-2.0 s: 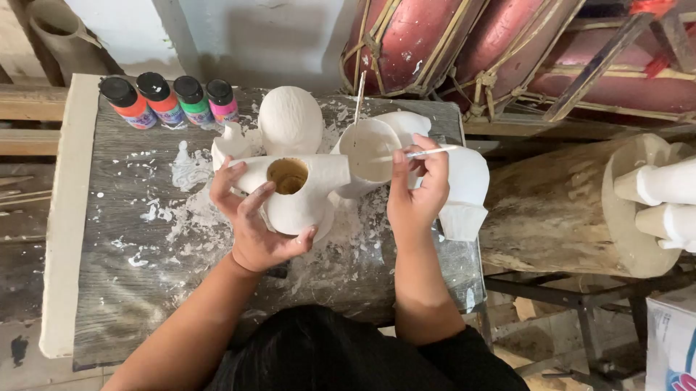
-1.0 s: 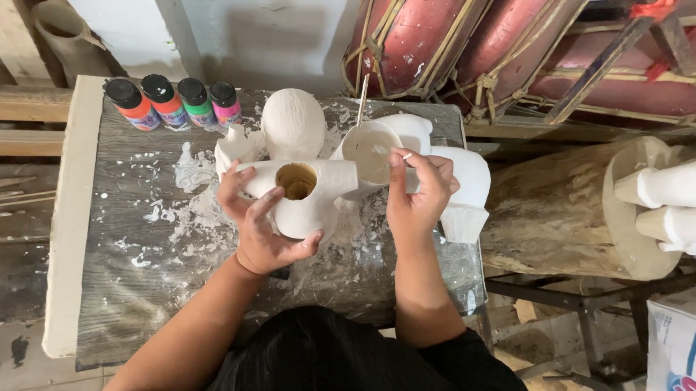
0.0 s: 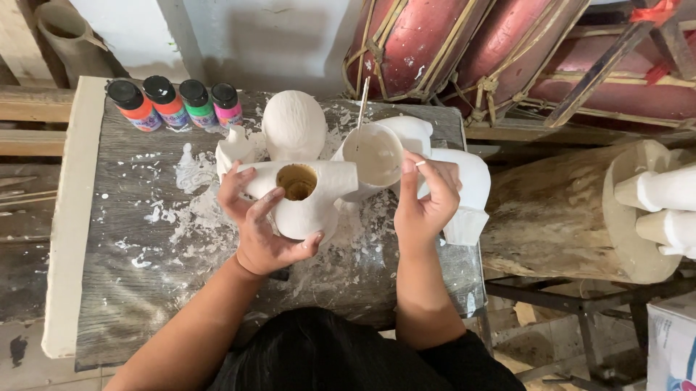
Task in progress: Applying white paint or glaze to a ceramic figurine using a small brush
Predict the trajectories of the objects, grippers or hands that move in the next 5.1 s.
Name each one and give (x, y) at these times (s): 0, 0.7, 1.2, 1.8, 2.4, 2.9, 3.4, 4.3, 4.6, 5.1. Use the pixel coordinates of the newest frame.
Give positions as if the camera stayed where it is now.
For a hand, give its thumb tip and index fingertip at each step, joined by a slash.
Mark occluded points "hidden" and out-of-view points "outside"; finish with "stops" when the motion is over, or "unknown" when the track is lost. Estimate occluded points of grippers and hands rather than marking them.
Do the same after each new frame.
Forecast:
thin white paintbrush: (413, 166) (402, 174) (430, 171) (410, 188) (387, 225) (391, 222) (383, 230) (395, 231) (398, 217) (397, 223)
right hand: (408, 160)/(404, 151) (394, 169)/(390, 159) (480, 169)/(468, 165) (436, 191)/(446, 180) (400, 229)/(407, 223) (376, 225)/(388, 220) (365, 231)/(376, 230) (379, 230)/(390, 225) (380, 216)/(390, 213) (382, 223)/(394, 220)

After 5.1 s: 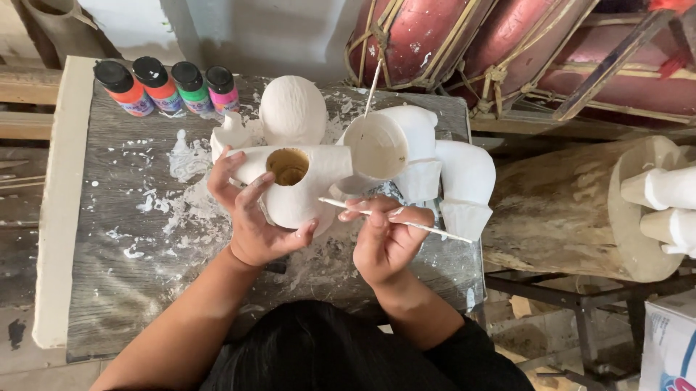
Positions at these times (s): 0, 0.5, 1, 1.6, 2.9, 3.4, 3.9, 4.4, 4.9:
thin white paintbrush: (395, 219) (389, 229) (382, 235) (390, 211) (393, 200) (397, 201) (396, 215) (386, 223) (388, 212)
right hand: (379, 219)/(391, 216) (373, 229)/(385, 225) (364, 231)/(375, 230) (371, 206)/(378, 207) (377, 195)/(383, 198) (383, 198)/(390, 197) (385, 211)/(393, 211) (370, 219)/(382, 216) (371, 207)/(381, 206)

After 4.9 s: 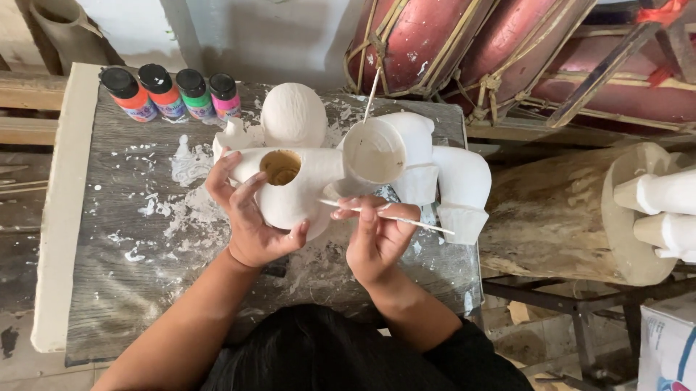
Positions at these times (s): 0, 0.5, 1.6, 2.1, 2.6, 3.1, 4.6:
thin white paintbrush: (386, 216) (392, 213) (394, 220) (383, 237) (380, 242) (379, 231) (344, 196)
left hand: (311, 221)/(263, 178) (312, 222)/(264, 180) (314, 223)/(268, 180) (316, 225)/(272, 181) (323, 230)/(273, 183) (318, 219)/(265, 172) (319, 215)/(262, 169)
right hand: (370, 212)/(380, 211) (376, 207)/(386, 206) (379, 217)/(389, 216) (368, 236)/(380, 231) (362, 241)/(375, 236) (369, 233)/(376, 229) (343, 196)/(363, 190)

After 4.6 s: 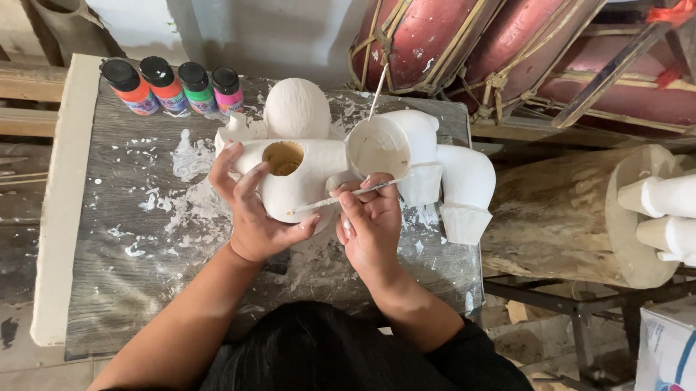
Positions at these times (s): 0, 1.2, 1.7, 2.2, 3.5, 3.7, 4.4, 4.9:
thin white paintbrush: (348, 194) (351, 203) (354, 206) (361, 205) (367, 246) (360, 250) (381, 232) (384, 226)
right hand: (347, 194)/(366, 188) (346, 194)/(366, 198) (347, 191)/(365, 200) (355, 191)/(370, 202) (349, 244)/(338, 241) (340, 243)/(331, 243) (363, 223)/(352, 224) (369, 219)/(356, 219)

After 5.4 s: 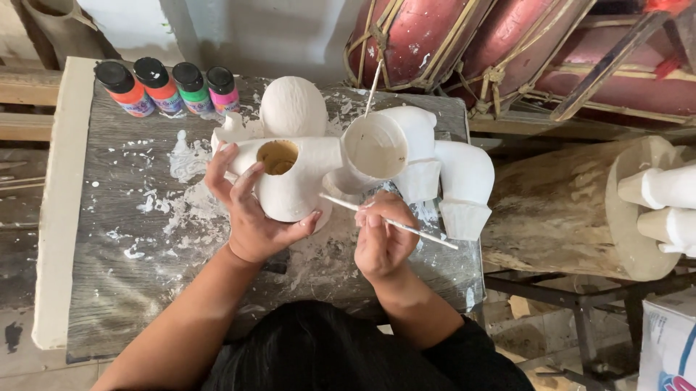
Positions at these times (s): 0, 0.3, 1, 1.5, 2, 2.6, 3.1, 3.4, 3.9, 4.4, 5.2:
thin white paintbrush: (388, 222) (390, 212) (386, 198) (391, 197) (391, 197) (384, 211) (392, 200) (366, 249) (385, 233) (390, 221) (394, 209)
right hand: (375, 216)/(363, 218) (373, 203)/(360, 205) (385, 198)/(369, 201) (381, 193)/(368, 194) (381, 192)/(368, 192) (372, 204)/(361, 204) (379, 192)/(368, 194) (342, 247)/(337, 239) (371, 228)/(362, 223) (379, 215)/(366, 214) (386, 205)/(370, 206)

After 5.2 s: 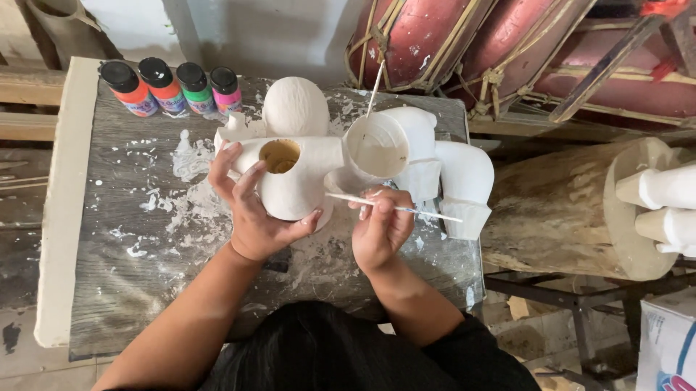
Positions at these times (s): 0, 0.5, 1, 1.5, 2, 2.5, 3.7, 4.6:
thin white paintbrush: (394, 207) (384, 211) (391, 213) (389, 200) (398, 213) (400, 232) (394, 202) (389, 204)
left hand: (324, 210)/(263, 166) (322, 211)/(262, 164) (326, 209)/(265, 166) (325, 208)/(265, 164) (324, 222)/(273, 176) (322, 228)/(278, 182) (319, 211)/(274, 151) (323, 205)/(267, 153)
right hand: (386, 204)/(370, 205) (375, 208)/(360, 209) (384, 210)/(367, 209) (383, 196)/(368, 198) (387, 206)/(369, 204) (396, 228)/(377, 217) (386, 202)/(379, 198) (374, 200)/(363, 194)

